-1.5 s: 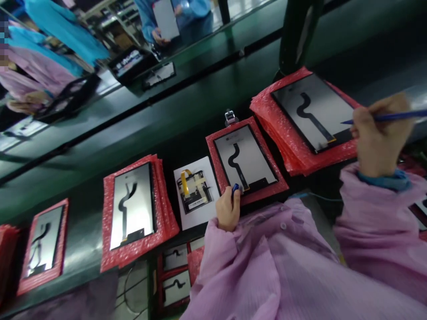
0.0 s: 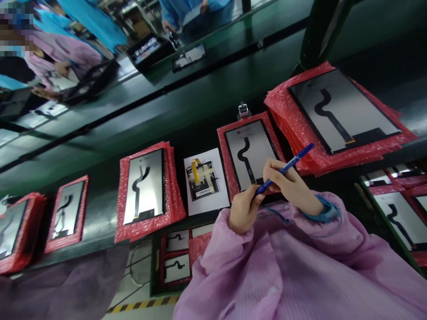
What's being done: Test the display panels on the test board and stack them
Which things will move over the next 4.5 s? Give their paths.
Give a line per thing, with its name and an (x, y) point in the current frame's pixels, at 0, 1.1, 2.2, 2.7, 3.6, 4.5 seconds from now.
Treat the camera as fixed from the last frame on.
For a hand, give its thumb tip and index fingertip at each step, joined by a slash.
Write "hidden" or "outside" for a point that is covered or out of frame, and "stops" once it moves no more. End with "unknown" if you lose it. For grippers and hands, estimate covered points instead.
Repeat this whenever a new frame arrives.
blue pen: (286, 169) hidden (252, 141) stops
blue pen cap: (263, 188) hidden hidden (281, 149) stops
orange flex cable: (195, 170) (202, 158) (190, 148) (206, 156) (219, 164) (218, 163)
left hand: (265, 194)/(265, 195) (197, 158)/(201, 156) (192, 146)/(199, 147) (207, 154)/(211, 161) (218, 162)/(219, 170) (222, 163)/(220, 168)
right hand: (263, 167)/(269, 182) (251, 151)/(247, 142) (233, 155)/(225, 131) (223, 163)/(227, 166) stops

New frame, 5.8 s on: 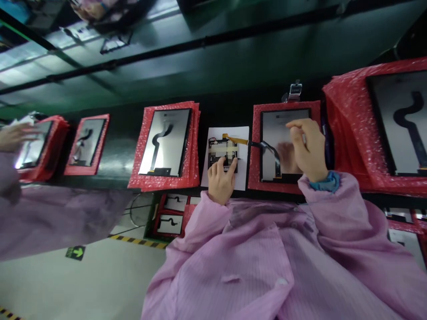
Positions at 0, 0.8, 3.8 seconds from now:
display panel with black flex cable: (286, 145) (291, 141) (260, 135)
left hand: (230, 170)/(235, 158) (268, 179)/(264, 165) (245, 160)/(218, 142)
right hand: (294, 128)/(285, 130) (316, 168)/(320, 154) (273, 151)/(291, 97)

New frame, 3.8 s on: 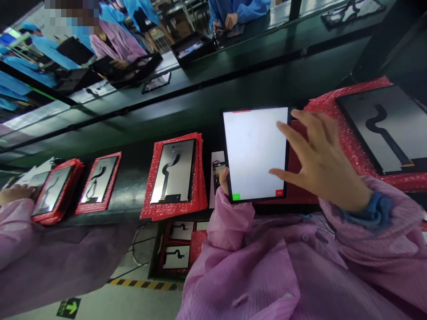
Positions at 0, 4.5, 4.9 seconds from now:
right hand: (270, 167)/(275, 125) (303, 116)/(315, 120) (296, 123)/(299, 122)

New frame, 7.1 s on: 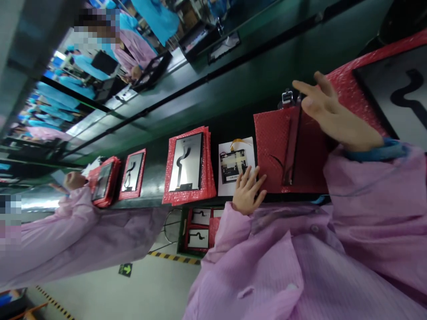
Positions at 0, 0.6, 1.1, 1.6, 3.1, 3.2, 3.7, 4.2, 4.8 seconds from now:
display panel with black flex cable: (292, 144) (294, 143) (287, 148) (287, 148) (287, 148) (287, 148) (285, 149) (287, 137) (271, 150)
red bubble wrap sleeve: (290, 149) (290, 149) (290, 149) (290, 149) (290, 149) (290, 149) (286, 150) (289, 138) (268, 150)
orange flex cable: (237, 141) (237, 141) (238, 154) (249, 153) (249, 152) (246, 150) (232, 137) stops
left hand: (264, 191)/(265, 175) (262, 189)/(263, 175) (247, 166)/(251, 162) (249, 154)/(249, 158) (246, 150)/(247, 157) (232, 146)/(237, 147) (285, 180)/(268, 156) (280, 177)/(250, 156) (245, 171)/(243, 169)
right hand: (298, 105)/(291, 84) (302, 127)/(311, 91) (264, 140)/(265, 139) (256, 157)/(254, 158) (254, 153)/(257, 156) (256, 148)/(259, 152) (303, 110)/(300, 107) (314, 80)/(315, 78) (298, 93)/(302, 94)

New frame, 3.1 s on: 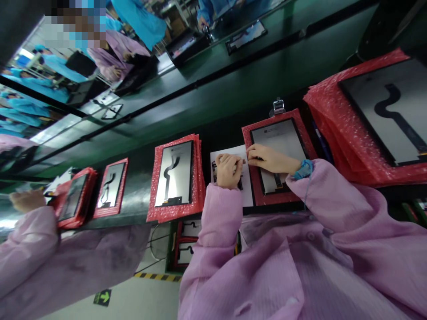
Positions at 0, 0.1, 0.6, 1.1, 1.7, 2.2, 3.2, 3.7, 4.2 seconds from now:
display panel with black flex cable: (280, 156) (280, 156) (278, 156) (281, 145) (265, 159) (170, 176) stops
red bubble wrap sleeve: (280, 158) (280, 158) (279, 159) (282, 148) (263, 160) (171, 179) stops
display panel with black flex cable: (394, 111) (394, 111) (394, 111) (394, 111) (394, 111) (394, 111) (394, 111) (387, 115) (281, 151)
red bubble wrap sleeve: (388, 116) (388, 116) (388, 116) (388, 116) (388, 116) (388, 116) (388, 116) (381, 119) (277, 154)
orange flex cable: (242, 160) (239, 158) (224, 144) stops
left hand: (240, 159)/(240, 165) (225, 155)/(230, 155) (280, 189)/(262, 165) (275, 185)/(244, 165) (240, 183)/(237, 180) (154, 188)/(149, 196) (357, 135)/(341, 148) (360, 131)/(337, 130) (265, 173)/(254, 162)
right hand: (248, 162)/(250, 164) (250, 156)/(252, 161) (293, 117)/(291, 115) (305, 90)/(305, 88) (290, 102)/(294, 103) (260, 134)/(263, 127) unknown

